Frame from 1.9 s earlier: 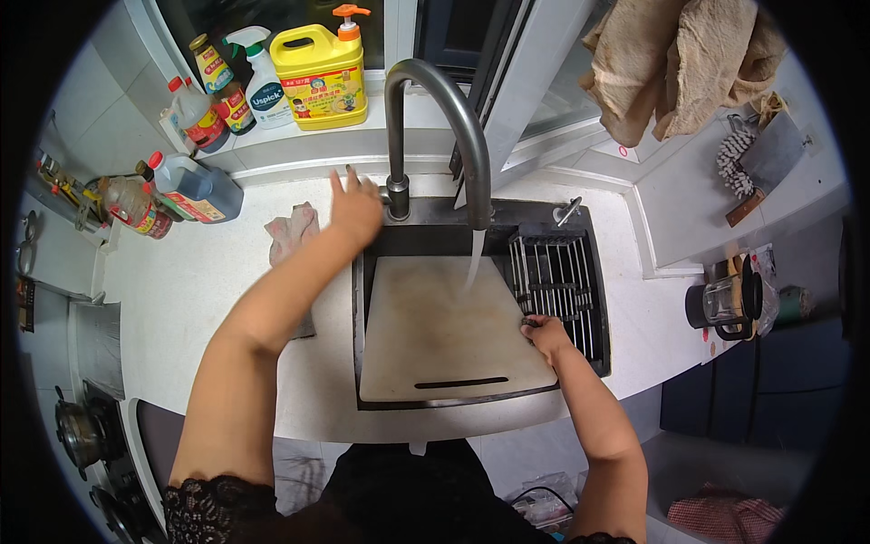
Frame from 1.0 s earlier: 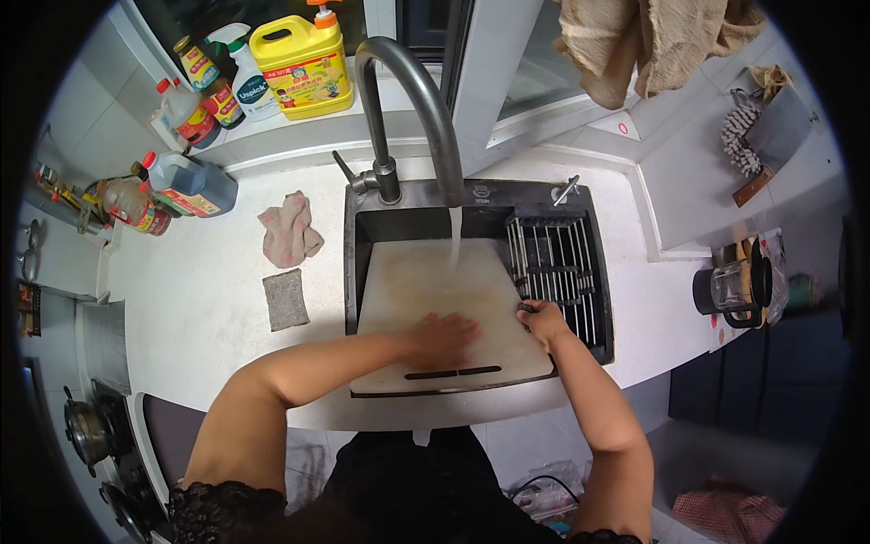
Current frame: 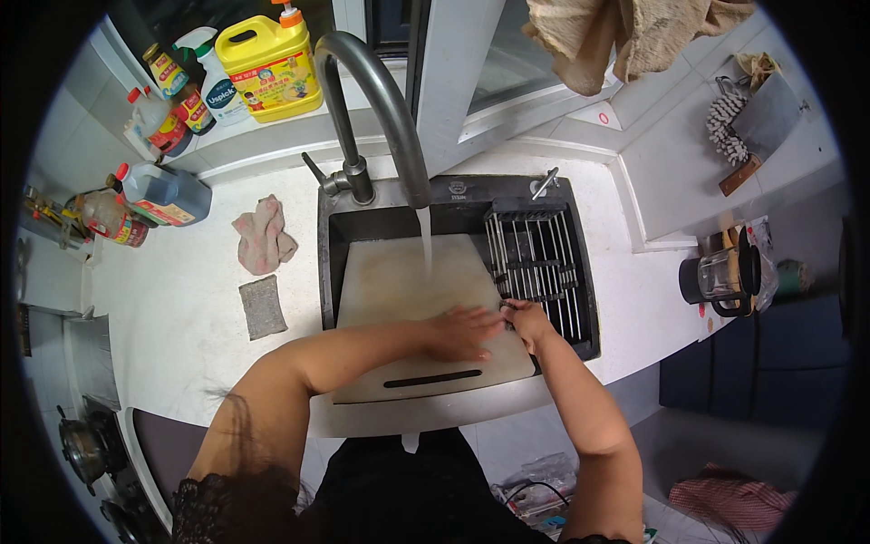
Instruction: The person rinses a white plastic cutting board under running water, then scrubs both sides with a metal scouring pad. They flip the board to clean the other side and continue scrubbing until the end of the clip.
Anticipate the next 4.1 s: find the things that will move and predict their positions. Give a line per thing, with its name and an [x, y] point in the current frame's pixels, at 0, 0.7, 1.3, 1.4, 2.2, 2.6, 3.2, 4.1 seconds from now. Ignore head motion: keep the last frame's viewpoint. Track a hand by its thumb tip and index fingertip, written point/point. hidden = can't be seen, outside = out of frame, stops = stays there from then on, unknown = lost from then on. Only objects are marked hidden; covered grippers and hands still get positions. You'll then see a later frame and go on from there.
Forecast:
white plastic cutting board: [423, 311] [422, 304] [417, 311] [427, 310] [434, 312] [438, 318] [425, 326] [439, 338]
metal scouring pad: [507, 309] [510, 309] [507, 314] [518, 311] [523, 303] [527, 302] [540, 291] [548, 331]
left hand: [486, 354]/[497, 323] [499, 295]/[503, 296] [434, 257]/[441, 278] [440, 311]/[443, 322] [445, 254]/[448, 268] [381, 309]/[377, 303] [343, 322]/[351, 339] [367, 318]/[382, 315]
right hand: [500, 307]/[498, 303] [502, 303]/[500, 298] [499, 310]/[498, 305] [508, 309]/[508, 304] [513, 303]/[512, 299] [515, 305]/[515, 297] [535, 289]/[527, 289] [542, 338]/[539, 326]

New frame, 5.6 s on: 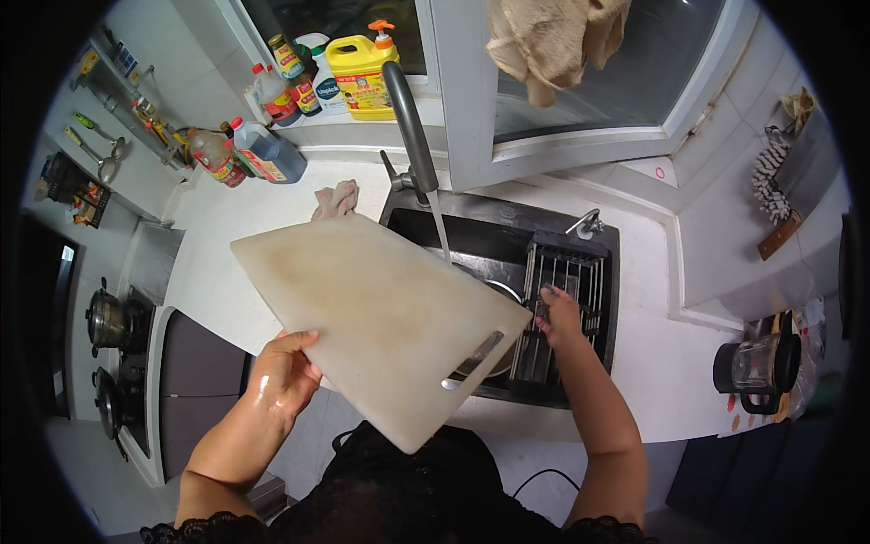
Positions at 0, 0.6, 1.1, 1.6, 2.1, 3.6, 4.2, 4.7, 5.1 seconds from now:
white plastic cutting board: [381, 316] [375, 295] [386, 289] [394, 294] [393, 289] [395, 286] [382, 287] [375, 284] [375, 284]
metal scouring pad: [544, 305] hidden hidden [504, 287] [504, 288] [488, 272] [490, 265] [483, 270] [478, 274]
left hand: [315, 334]/[310, 317] [356, 336]/[362, 329] [280, 309]/[313, 326] [312, 338]/[319, 356] [419, 320]/[422, 290] [362, 287]/[349, 245] [367, 289]/[357, 245] [392, 154]/[384, 153] [395, 264]/[382, 224]
right hand: [543, 288]/[544, 286] [487, 314]/[487, 312] [493, 291]/[511, 289] [492, 286]/[509, 280] [492, 285]/[507, 280] [488, 275]/[492, 267] [488, 262]/[491, 258] [482, 260]/[485, 255] [473, 272]/[477, 267]

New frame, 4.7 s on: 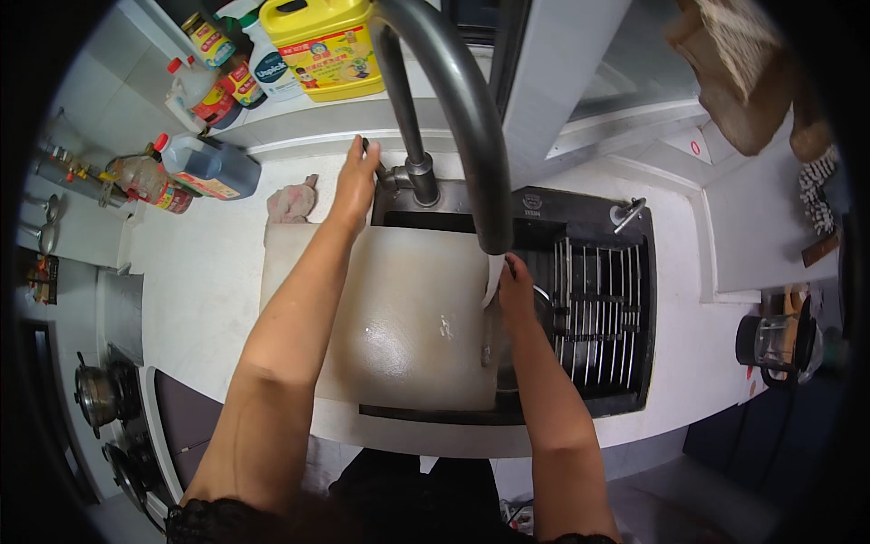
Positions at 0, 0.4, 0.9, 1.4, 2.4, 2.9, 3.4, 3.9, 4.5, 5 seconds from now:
metal scouring pad: [503, 270] [498, 275] [486, 278] [497, 243] [500, 234] [437, 238] [482, 232] [457, 233] [450, 231] [505, 239]
left hand: [376, 143]/[361, 139] [400, 283]/[374, 236] [383, 307]/[354, 257] [391, 304]/[360, 254] unknown
right hand: [502, 260]/[503, 251] [492, 275]/[495, 266] [488, 276]/[490, 266] [495, 256]/[497, 252] [491, 234]/[488, 229] [459, 237]/[456, 235] [473, 237]/[471, 237] [458, 233]/[460, 235] [452, 232]/[451, 231] [498, 246]/[496, 239]

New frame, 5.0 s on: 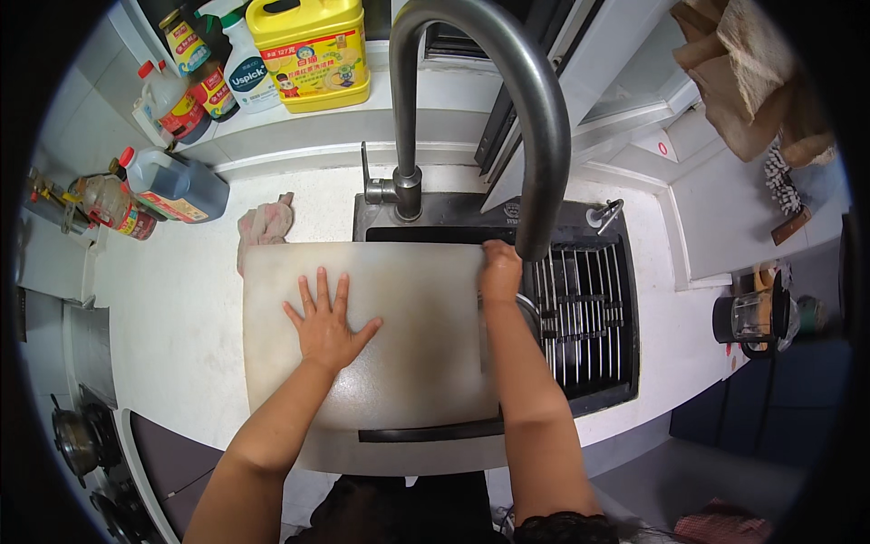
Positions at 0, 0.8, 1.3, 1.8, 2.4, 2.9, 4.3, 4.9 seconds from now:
metal scouring pad: [485, 249] [490, 259] [490, 271] [490, 292] [493, 279] [494, 283] [495, 266] [492, 293]
right hand: [479, 256]/[477, 249] [492, 270]/[489, 263] [490, 271]/[491, 267] [491, 286]/[491, 283] [495, 282]/[496, 278] [496, 289]/[496, 286] [497, 272]/[498, 267] [498, 299]/[496, 293]

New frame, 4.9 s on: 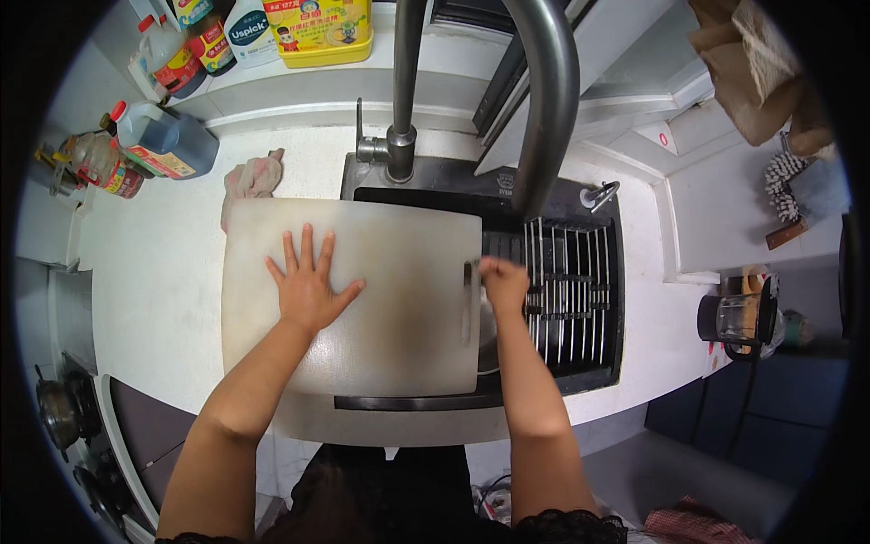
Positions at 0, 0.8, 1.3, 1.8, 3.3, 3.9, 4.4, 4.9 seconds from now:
metal scouring pad: [480, 265] [464, 231] [460, 239] [453, 245] [478, 231] [415, 210] [447, 208] [463, 213]
right hand: [486, 272]/[484, 265] [470, 247]/[468, 232] [462, 255]/[463, 252] [459, 250]/[460, 238] [470, 242]/[479, 234] [417, 217]/[427, 212] [439, 212]/[448, 215] [450, 214]/[458, 216]

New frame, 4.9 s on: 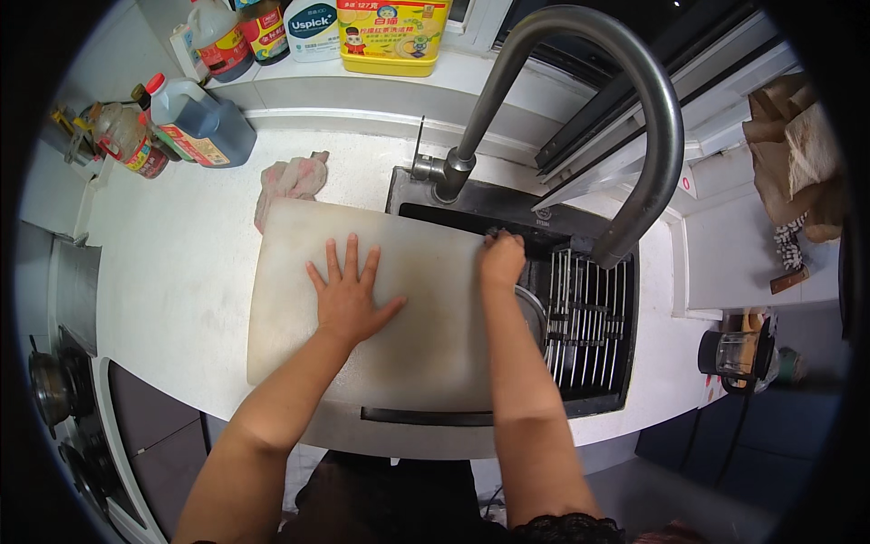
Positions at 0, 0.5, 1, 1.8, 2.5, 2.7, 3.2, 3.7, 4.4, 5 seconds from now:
metal scouring pad: [493, 237] [453, 232] [446, 233] [422, 246] [513, 243] [475, 267] [510, 238] [483, 234] [523, 281] [522, 272]
right hand: [481, 236]/[488, 239] [461, 234]/[468, 238] [455, 229]/[460, 235] [427, 249]/[433, 255] [505, 251]/[514, 249] [479, 270]/[487, 268] [503, 239]/[510, 242] [479, 232]/[484, 235] [517, 283]/[525, 282] [510, 277]/[523, 276]

